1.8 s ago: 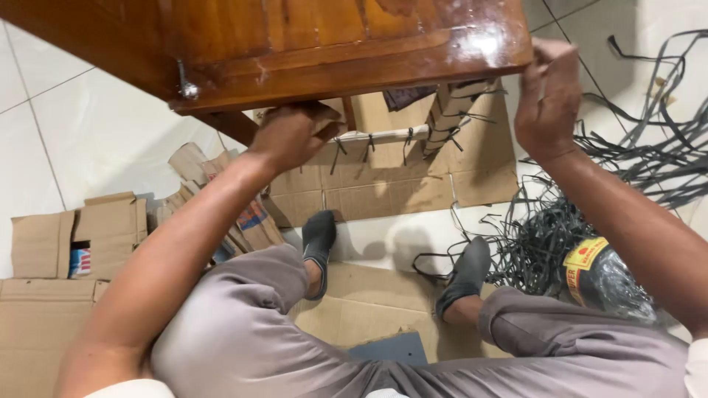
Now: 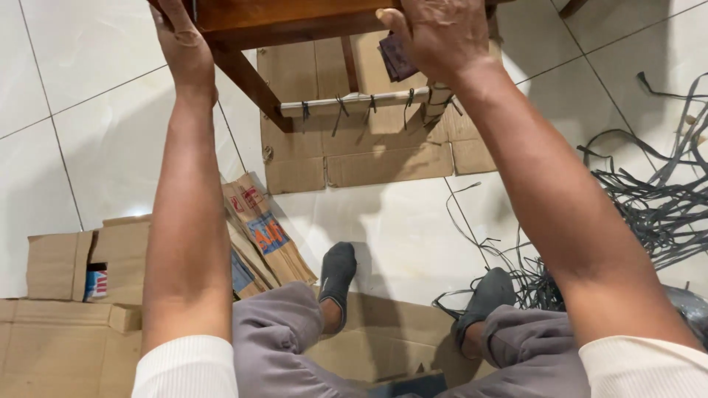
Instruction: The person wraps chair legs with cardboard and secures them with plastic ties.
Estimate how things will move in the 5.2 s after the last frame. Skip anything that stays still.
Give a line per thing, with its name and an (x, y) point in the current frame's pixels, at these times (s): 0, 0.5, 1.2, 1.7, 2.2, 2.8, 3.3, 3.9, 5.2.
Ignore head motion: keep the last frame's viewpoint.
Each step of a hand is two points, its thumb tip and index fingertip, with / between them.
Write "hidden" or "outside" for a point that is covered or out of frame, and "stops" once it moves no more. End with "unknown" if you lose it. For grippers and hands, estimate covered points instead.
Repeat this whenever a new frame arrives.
glossy wooden chair: (326, 22) (350, 39) (389, 61) stops
large flat cardboard sheet: (371, 127) (408, 124) (442, 120) stops
printed cardboard strip: (265, 230) (265, 230) (265, 230) (265, 230) (272, 203) (290, 186) (296, 172) (370, 162) (397, 139)
left hand: (169, 4)/outside (282, 47)/(265, 43) (398, 128)/(375, 83) (328, 133)/(336, 109) (289, 232)/(281, 226) (285, 184)/(296, 179) (320, 211)/(328, 203) (351, 169)/(351, 153) (408, 151)/(398, 127)

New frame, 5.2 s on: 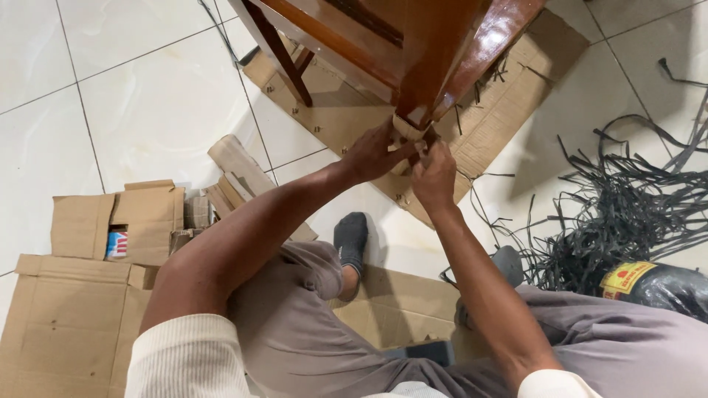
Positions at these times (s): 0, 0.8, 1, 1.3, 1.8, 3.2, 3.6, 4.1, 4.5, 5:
printed cardboard strip: (408, 135) (407, 137) (408, 136) (406, 136) (401, 135) (396, 158) stops
black plastic tie: hidden hidden hidden hidden hidden (470, 219) (466, 218) (473, 202) (446, 195) (439, 168)
left hand: (418, 148)/(409, 122) (412, 145)/(406, 123) (415, 148)/(405, 115) (414, 148)/(406, 116) (416, 145)/(408, 111) (422, 224)/(418, 206) (421, 221)/(421, 205) (462, 206)/(464, 203) (431, 194)/(427, 191) (398, 170)/(379, 173)
right hand: (420, 160)/(422, 144) (419, 158)/(420, 136) (421, 158)/(427, 129) (422, 154)/(426, 117) (418, 153)/(421, 142) (472, 251)/(471, 240) (467, 241)/(461, 236) (487, 207)/(481, 207) (465, 203)/(463, 203) (482, 168)/(483, 176)

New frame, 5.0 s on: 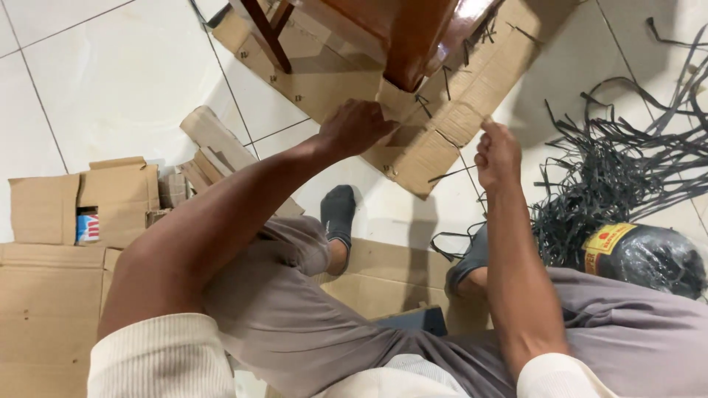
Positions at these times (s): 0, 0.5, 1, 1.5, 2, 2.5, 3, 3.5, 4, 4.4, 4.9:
printed cardboard strip: (395, 105) (397, 102) (392, 105) (381, 114) (383, 112) (389, 111) stops
black plastic tie: (437, 124) (412, 99) (393, 103) (390, 82) (378, 80) (400, 105) (405, 119) (399, 133) (395, 137) (405, 120) (405, 116)
left hand: (396, 126)/(376, 130) (399, 111)/(383, 103) (384, 110)/(379, 100) (376, 80)/(382, 51) (366, 85)/(368, 85) (390, 104)/(387, 100) (400, 121)/(395, 120) (400, 130)/(394, 138) (397, 135)/(404, 131) (394, 135)/(395, 133) (399, 120)/(397, 112)
right hand: (480, 122)/(480, 131) (428, 98)/(422, 92) (390, 103)/(402, 85) (390, 103)/(401, 88) (390, 103)/(401, 82) (396, 105)/(408, 91) (414, 127)/(414, 126) (401, 148)/(400, 147) (400, 119)/(402, 119) (410, 119)/(410, 123) (408, 127)/(407, 119)

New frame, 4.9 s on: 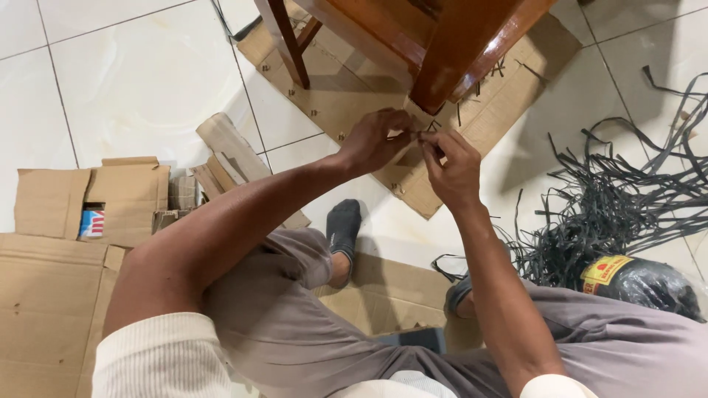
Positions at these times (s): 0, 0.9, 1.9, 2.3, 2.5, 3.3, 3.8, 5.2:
left hand: (414, 137)/(413, 128) (414, 137)/(414, 133) (412, 127)/(412, 122) (418, 124)/(416, 115) (420, 123)/(412, 107) (407, 136)/(409, 124) (412, 129)/(413, 129) (405, 143)/(395, 135)
right hand: (423, 144)/(422, 136) (433, 139)/(437, 135) (423, 150)/(422, 143) (424, 150)/(422, 143) (425, 147)/(424, 143) (428, 141)/(426, 143) (427, 140)/(427, 145) (441, 136)/(444, 132)

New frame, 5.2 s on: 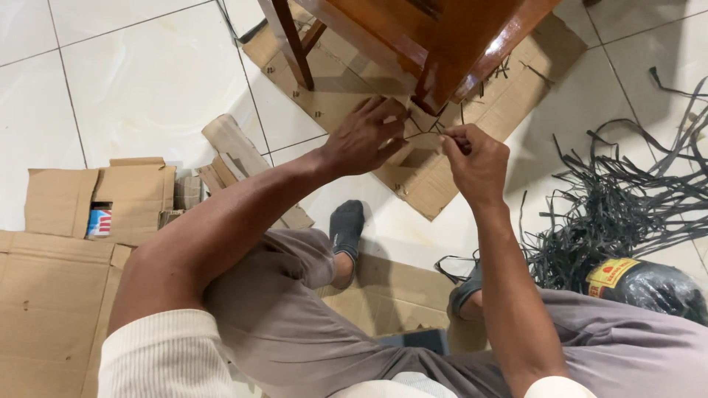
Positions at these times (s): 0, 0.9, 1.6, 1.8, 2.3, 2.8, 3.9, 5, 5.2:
left hand: (406, 144)/(396, 136) (398, 119)/(403, 116) (403, 141)/(411, 133) (409, 135)/(418, 126) (418, 138)/(426, 130) (413, 138)/(426, 128) (413, 136)/(422, 123) (414, 132)/(416, 125) (412, 132)/(413, 125)
right hand: (443, 137)/(446, 133) (452, 133)/(453, 134) (427, 150)/(424, 136) (429, 147)/(431, 138) (430, 145)/(429, 145) (433, 142)/(431, 142) (426, 146)/(425, 143) (430, 148)/(429, 143) (432, 149)/(431, 147)

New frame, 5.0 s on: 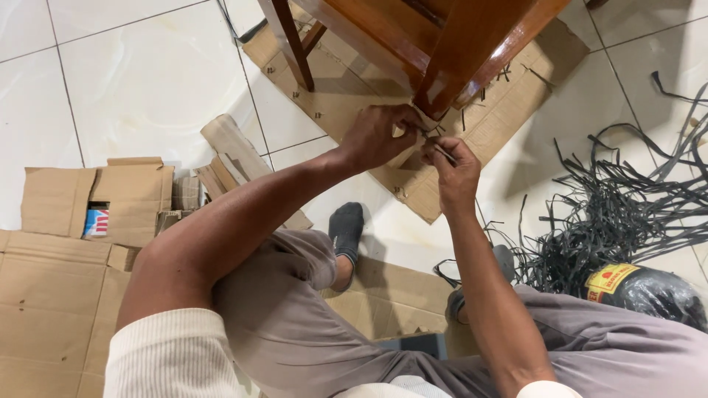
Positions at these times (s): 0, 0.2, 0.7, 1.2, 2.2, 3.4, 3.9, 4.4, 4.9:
black plastic tie: (431, 136) (429, 136) (428, 135) (430, 141) (424, 150) stops
black plastic tie: hidden hidden hidden hidden (518, 222) (513, 200) (479, 193) (425, 190) (414, 199)
left hand: (417, 132)/(419, 125) (415, 132)/(417, 125) (414, 129)/(415, 122) (423, 161)/(423, 145) (443, 205)/(455, 191) (500, 215)/(533, 206) (467, 205)/(463, 200) (395, 173)/(389, 171) (407, 192)/(407, 186)
right hand: (433, 148)/(432, 143) (434, 149)/(434, 147) (430, 153)/(430, 158) (421, 168)/(422, 169) (499, 234)/(501, 232) (523, 228)/(515, 218) (489, 205)/(481, 199) (455, 198)/(460, 217) (437, 190)/(429, 181)

